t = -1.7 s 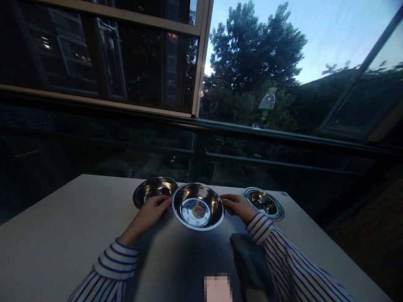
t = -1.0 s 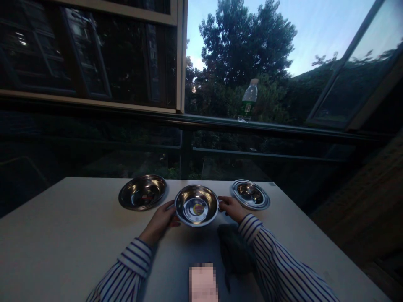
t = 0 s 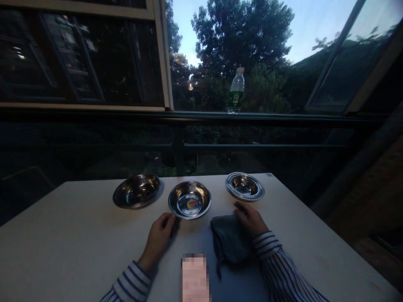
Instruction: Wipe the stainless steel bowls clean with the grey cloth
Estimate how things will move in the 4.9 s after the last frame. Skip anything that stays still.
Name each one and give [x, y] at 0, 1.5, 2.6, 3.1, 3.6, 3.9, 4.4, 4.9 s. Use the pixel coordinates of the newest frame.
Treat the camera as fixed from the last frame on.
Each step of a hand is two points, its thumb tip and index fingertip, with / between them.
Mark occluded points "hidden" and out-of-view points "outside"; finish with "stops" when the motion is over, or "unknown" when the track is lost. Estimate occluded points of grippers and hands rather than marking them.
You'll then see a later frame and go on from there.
grey cloth: [232, 239] [218, 206] [215, 201] [213, 197] [211, 203] [210, 202] [212, 202] [201, 198]
left hand: [177, 214]/[178, 221] [207, 204]/[209, 197] [207, 203]/[203, 189] [201, 191]/[199, 188] [203, 197]/[203, 196] [202, 199]/[203, 197] [203, 196]/[201, 191] [197, 188]/[200, 187]
right hand: [236, 210]/[233, 202] [225, 185]/[222, 177] [224, 184]/[223, 178] [221, 189]/[222, 173] [219, 195]/[214, 187] [221, 193]/[213, 189] [219, 194]/[215, 183] [208, 209]/[200, 188]

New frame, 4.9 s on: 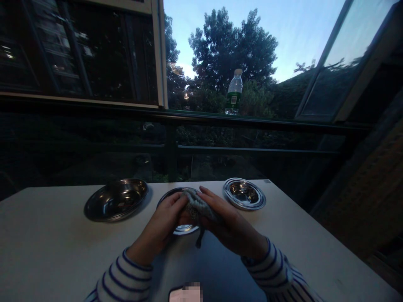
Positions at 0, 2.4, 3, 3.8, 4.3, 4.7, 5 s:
stainless steel bowl with yellow sticker: [179, 206] [187, 213] [189, 212] [188, 216] [190, 216] [189, 216] [186, 215]
grey cloth: [197, 208] [192, 226] [172, 237] [172, 243] [170, 239] [168, 240] [175, 244]
left hand: [193, 196]/[196, 194] [164, 224]/[165, 210] [165, 224]/[169, 209] [163, 223]/[166, 210] [164, 223]/[167, 211] [163, 222]/[166, 210] [161, 221]/[164, 211]
right hand: [205, 223]/[196, 194] [197, 238]/[190, 223] [178, 250]/[167, 236] [180, 258]/[173, 243] [173, 257]/[166, 241] [174, 260]/[164, 238] [186, 269]/[170, 243]

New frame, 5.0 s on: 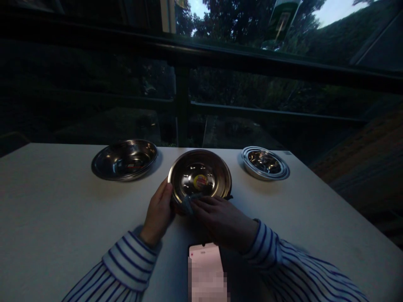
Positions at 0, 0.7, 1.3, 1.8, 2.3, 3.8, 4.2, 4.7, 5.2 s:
stainless steel bowl with yellow sticker: [200, 180] [200, 185] [199, 187] [205, 189] [206, 188] [205, 189] [205, 190] [204, 188] [206, 187]
grey cloth: [189, 205] [182, 206] [187, 209] [194, 212] [188, 209] [192, 209] [186, 208] [190, 210] [190, 207]
right hand: [201, 226]/[184, 204] [191, 229]/[180, 203] [197, 230]/[184, 212] [203, 231]/[191, 212] [196, 228]/[185, 205] [201, 223]/[188, 208] [198, 221]/[187, 212] [199, 224]/[192, 214] [197, 225]/[189, 209]

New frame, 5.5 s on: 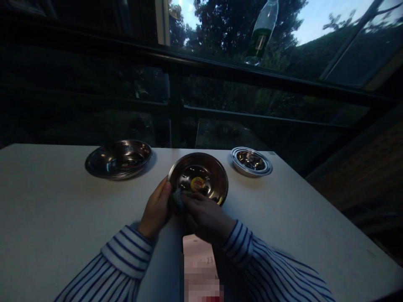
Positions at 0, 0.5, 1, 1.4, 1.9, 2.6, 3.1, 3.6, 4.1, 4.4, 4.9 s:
grey cloth: [178, 200] [185, 201] [186, 199] [186, 197] [182, 192] [183, 202] [185, 198] [182, 193] [185, 193] [179, 192] [179, 194]
right hand: [185, 214]/[176, 200] [190, 216]/[182, 200] [194, 210]/[183, 196] [194, 208]/[185, 193] [191, 204]/[183, 188] [190, 214]/[183, 203] [190, 213]/[184, 197] [188, 208]/[180, 194] [189, 205]/[184, 195] [182, 204]/[176, 190] [182, 212]/[176, 193]

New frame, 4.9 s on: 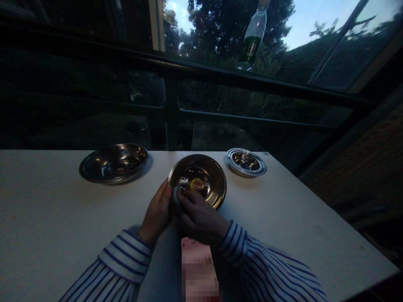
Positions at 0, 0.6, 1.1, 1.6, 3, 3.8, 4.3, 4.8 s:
stainless steel bowl with yellow sticker: [197, 184] [192, 181] [190, 180] [191, 180] [200, 182] stops
grey cloth: [176, 197] [179, 199] [184, 200] [187, 199] [184, 191] [191, 197] [187, 197] [184, 191]
left hand: [171, 184]/[175, 175] [167, 183]/[171, 173] [165, 182]/[169, 173] [167, 183]/[170, 174] [177, 189]/[178, 177] [173, 187]/[175, 176] [174, 188]/[176, 177] [179, 190]/[179, 176]
right hand: [180, 215]/[173, 196] [184, 217]/[178, 197] [190, 217]/[183, 200] [190, 213]/[187, 204] [184, 202]/[181, 191] [192, 206]/[191, 201] [188, 206]/[185, 196] [186, 202]/[182, 188]

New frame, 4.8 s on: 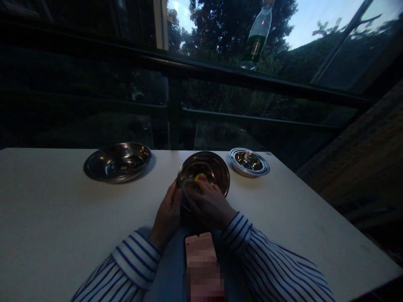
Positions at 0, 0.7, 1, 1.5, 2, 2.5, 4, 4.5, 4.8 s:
grey cloth: [187, 190] [194, 193] [191, 188] [201, 192] [188, 192] [194, 194] [185, 195] [191, 195] [184, 193]
left hand: [182, 189]/[182, 175] [179, 187]/[180, 175] [182, 188]/[182, 176] [180, 187]/[181, 174] [179, 187]/[179, 174] [178, 186]/[178, 173] [176, 185]/[177, 173] [175, 185]/[175, 172] [178, 186]/[178, 173]
right hand: [189, 202]/[185, 188] [196, 202]/[192, 193] [193, 198]/[189, 185] [203, 201]/[202, 198] [191, 203]/[185, 198] [196, 206]/[195, 200] [190, 215]/[183, 197] [197, 206]/[193, 199] [190, 210]/[181, 193]

